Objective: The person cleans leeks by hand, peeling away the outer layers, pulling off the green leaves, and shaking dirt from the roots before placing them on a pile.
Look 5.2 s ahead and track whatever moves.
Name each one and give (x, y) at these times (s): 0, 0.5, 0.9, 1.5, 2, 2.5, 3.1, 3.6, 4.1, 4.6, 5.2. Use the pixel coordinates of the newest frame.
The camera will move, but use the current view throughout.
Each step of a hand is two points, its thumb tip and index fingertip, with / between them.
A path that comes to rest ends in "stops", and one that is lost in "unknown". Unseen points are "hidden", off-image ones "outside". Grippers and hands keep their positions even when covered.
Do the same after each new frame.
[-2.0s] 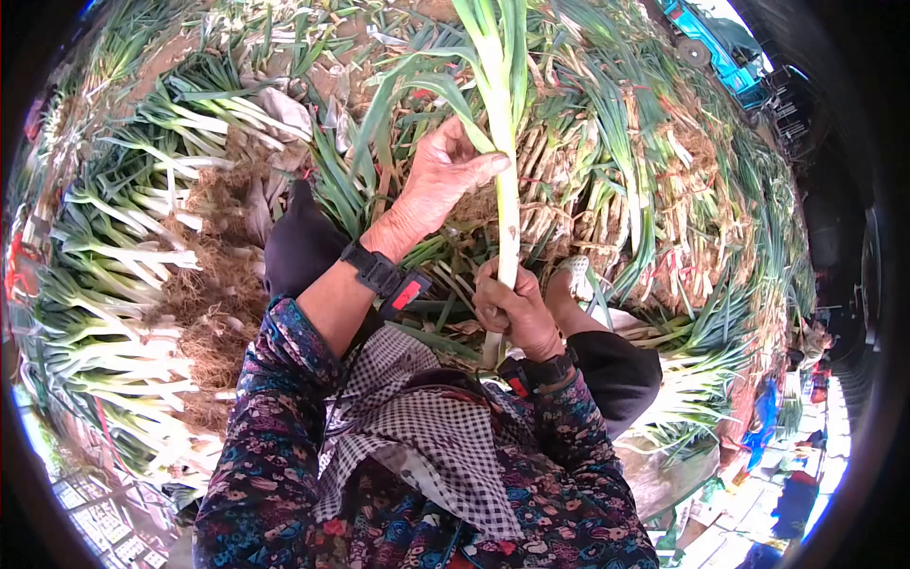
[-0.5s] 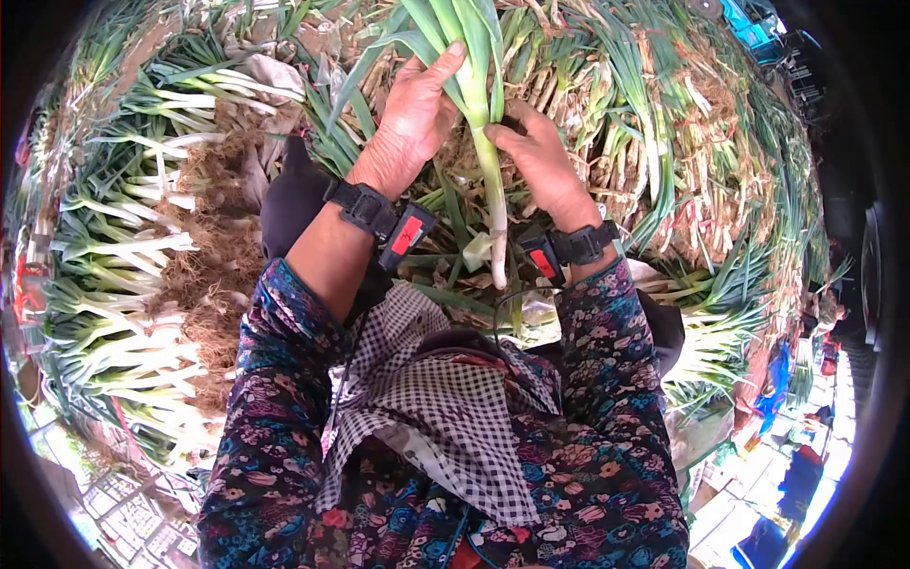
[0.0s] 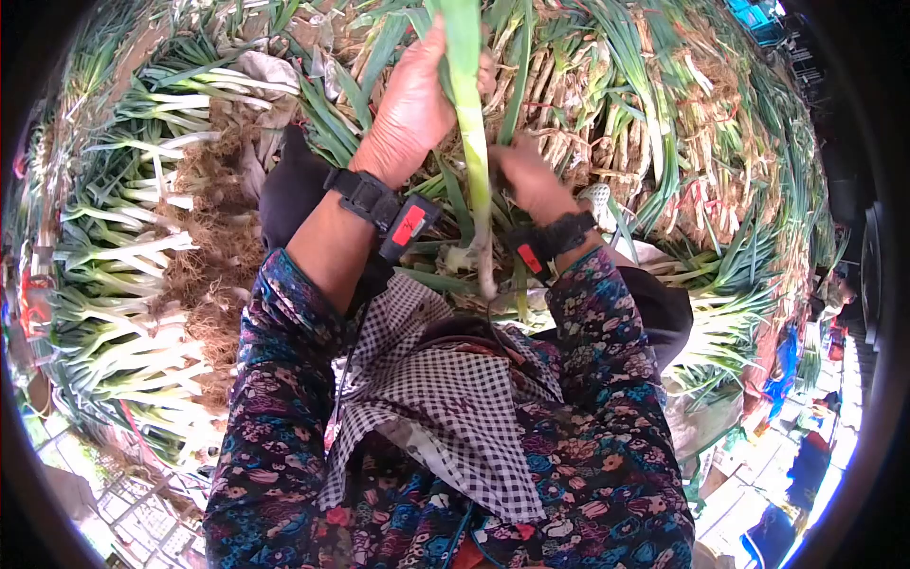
leek with white stalk and green leaves: (473, 139) (484, 139) (482, 138) (447, 124) (448, 133) (385, 116) (369, 91) (497, 141) (518, 111) (112, 206) hidden
left hand: (446, 22)/(479, 29) (462, 24)/(483, 21) (447, 25)/(456, 18) outside outside/(434, 12) (259, 5)/(292, 2) (208, 33)/(246, 20) (516, 35)/(511, 36) (550, 80)/(545, 71) (88, 180)/(83, 189) (229, 64)/(239, 65)
right hand: (481, 151)/(476, 155) (487, 171)/(505, 151) (471, 188)/(470, 181) (503, 256)/(501, 232) (460, 188)/(468, 170) (512, 271)/(508, 234) (533, 272)/(534, 260) (486, 262)/(483, 246) (491, 250)/(487, 226) (486, 153)/(485, 157) (495, 106)/(494, 113)

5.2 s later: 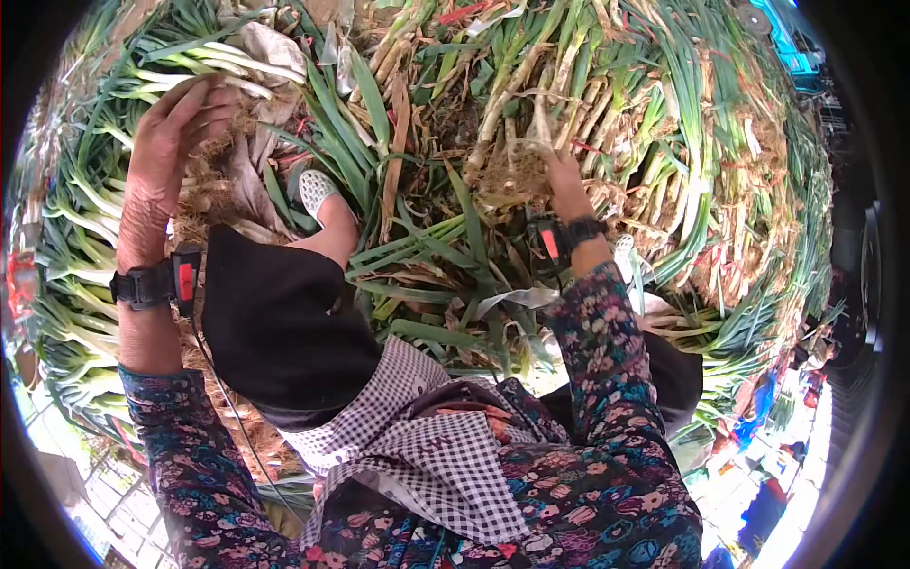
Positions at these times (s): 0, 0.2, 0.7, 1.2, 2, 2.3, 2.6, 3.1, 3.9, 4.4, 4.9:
leek with white stalk and green leaves: (542, 102) (564, 134) (638, 388) (684, 403) (669, 320) (726, 307) (753, 357) (724, 407) (718, 377) (721, 370) (699, 356)
long green leek leaf: hidden hidden hidden (517, 5) (398, 53) (348, 106) (330, 78) (392, 17) (585, 179) stops
left hand: (196, 85)/(216, 78) (326, 64)/(358, 55) (589, 266)/(598, 270) (690, 373)/(705, 349) (659, 363)/(647, 329) (674, 386)/(657, 380) (711, 407)/(702, 404) (699, 419)/(688, 410) (729, 374)/(738, 351) (720, 390)/(734, 385) (704, 364)/(703, 363)
right hand: (543, 149)/(538, 155) (579, 200)/(564, 196) (629, 493)/(622, 471) (589, 464)/(583, 441) (523, 424)/(524, 406) (542, 426)/(552, 409) (551, 447)/(563, 429) (616, 459)/(608, 445) (617, 423)/(614, 408) (611, 403)/(630, 394) (614, 396)/(633, 384)

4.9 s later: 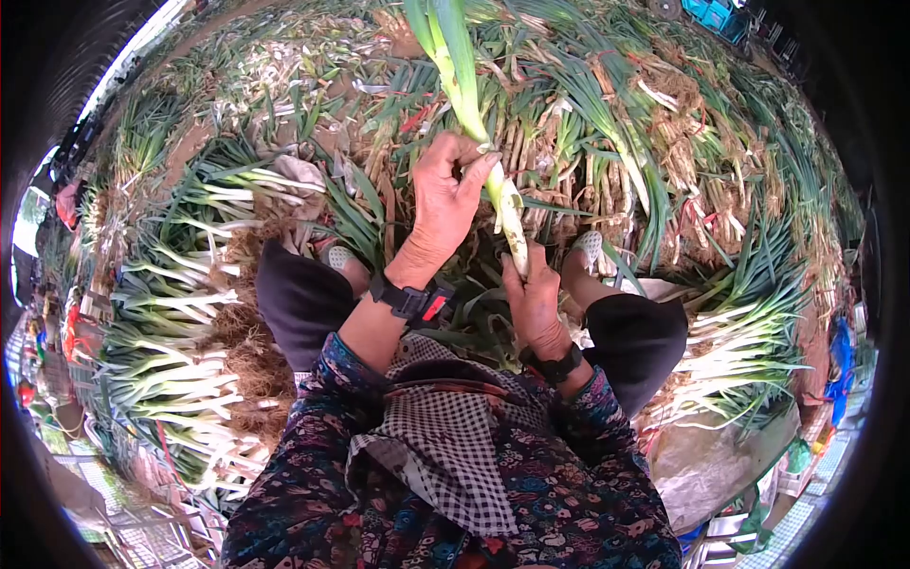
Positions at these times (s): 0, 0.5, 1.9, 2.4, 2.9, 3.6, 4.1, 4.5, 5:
leek with white stalk and green leaves: (488, 164) (488, 166) (423, 156) (363, 177) (378, 196) (370, 199) (376, 203) stops
left hand: (486, 162)/(476, 157) (531, 345)/(537, 332) (387, 122)/(399, 99) (350, 118)/(351, 123) (306, 111)/(314, 120) (311, 108)/(348, 98) (308, 115)/(342, 114) (317, 113)/(349, 109) (317, 113)/(356, 109)
right hand: (507, 259)/(518, 244) (493, 249)/(499, 231) (442, 227)/(443, 205) (372, 198)/(370, 166) (511, 344)/(509, 342) (421, 167)/(415, 173) (421, 179)/(417, 179) (399, 203)/(398, 195) (403, 206)/(405, 199)

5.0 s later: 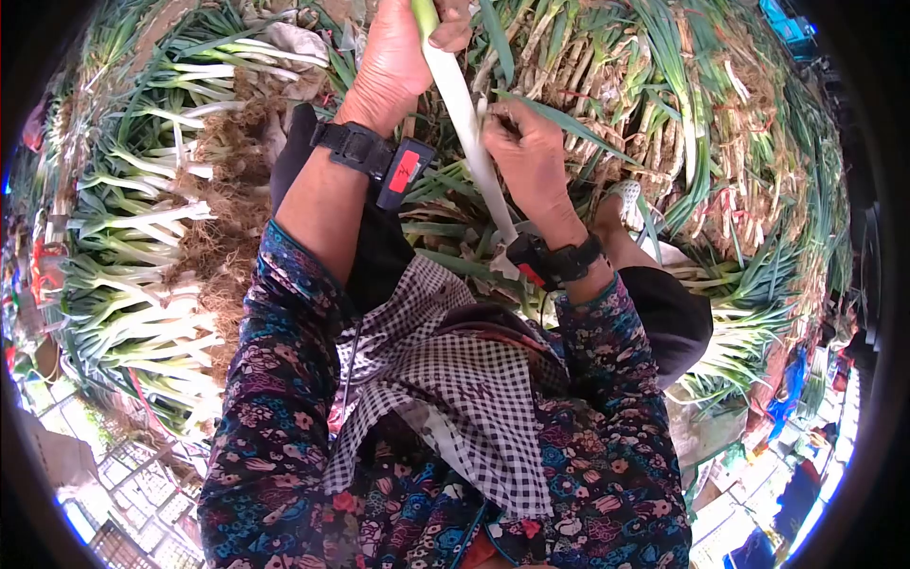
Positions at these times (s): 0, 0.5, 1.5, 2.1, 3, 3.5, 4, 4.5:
leek with white stalk and green leaves: (462, 117) (437, 110) (433, 124) (440, 90) (489, 67) (320, 32) hidden hidden
slender leek with green leaves: hidden hidden hidden hidden hidden hidden (545, 54) (526, 29)
left hand: outside outside outside (385, 0)/(395, 8) (502, 11)/(528, 23) outside (274, 36)/(282, 23) (420, 67)/(403, 70)
right hand: (487, 126)/(490, 116) (539, 180)/(540, 185) (526, 240)/(511, 214) (547, 262)/(537, 251) (524, 312)/(525, 304) (521, 229)/(515, 223) (528, 130)/(523, 136) (516, 37)/(522, 44)

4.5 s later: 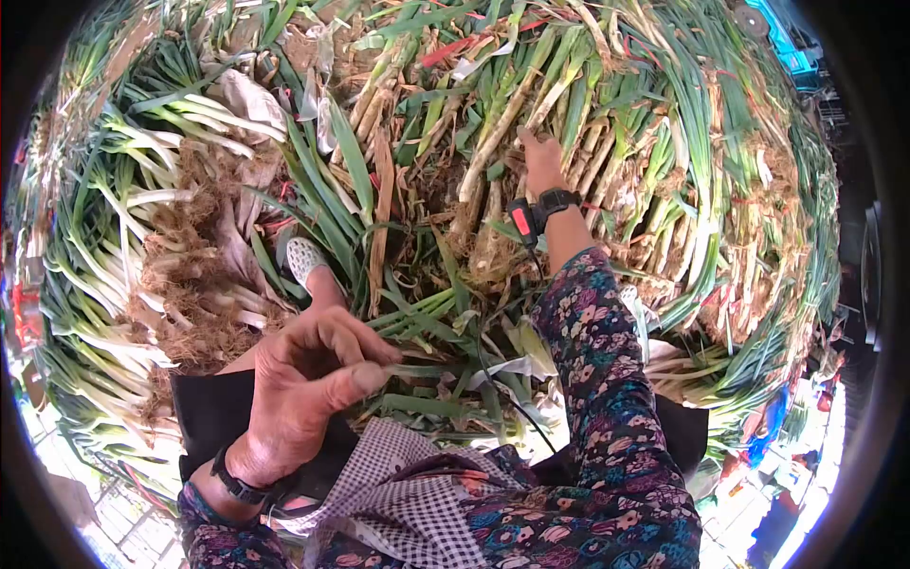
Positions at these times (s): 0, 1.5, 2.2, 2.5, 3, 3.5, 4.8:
slender leek with green leaves: (537, 121) (567, 464) (561, 538) (560, 531) (556, 525) (585, 520) (554, 534)
left hand: (372, 374)/(347, 373) (486, 343)/(483, 336) (561, 450)/(543, 433) (550, 461)/(528, 451) (570, 463)/(554, 447) (569, 483)/(559, 480) (550, 476)/(564, 452)
right hand: (521, 126)/(527, 131) (544, 473)/(535, 460) (543, 516)/(528, 505) (537, 503)/(537, 489) (529, 489)/(557, 477) (550, 493)/(544, 481) (695, 386)/(672, 408)

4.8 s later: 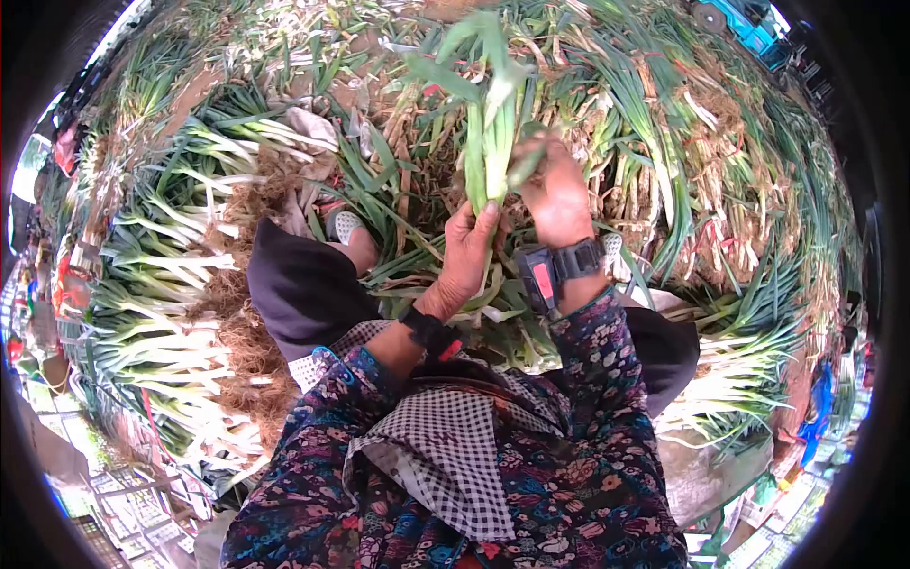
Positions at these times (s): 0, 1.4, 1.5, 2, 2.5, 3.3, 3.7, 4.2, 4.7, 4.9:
slender leek with green leaves: (491, 206) (507, 197) (504, 198) (507, 212) (429, 182) (401, 169) (388, 165) (396, 156) (410, 148) (442, 176)
left hand: (492, 204)/(505, 203) (520, 213)/(520, 188) (512, 211)/(511, 188) (504, 229)/(498, 197) (407, 133)/(425, 134) (376, 94)/(406, 90) (341, 92)/(364, 74) (350, 88)/(376, 84) (383, 96)/(415, 92) (424, 131)/(451, 134)
right hand: (560, 127)/(545, 134) (659, 236)/(646, 253) (666, 237)/(650, 254) (568, 155)/(569, 148) (589, 250)/(593, 241) (415, 182)/(406, 188) (448, 239)/(453, 247) (440, 219)/(447, 187) (502, 328)/(499, 322) (474, 253)/(467, 248)

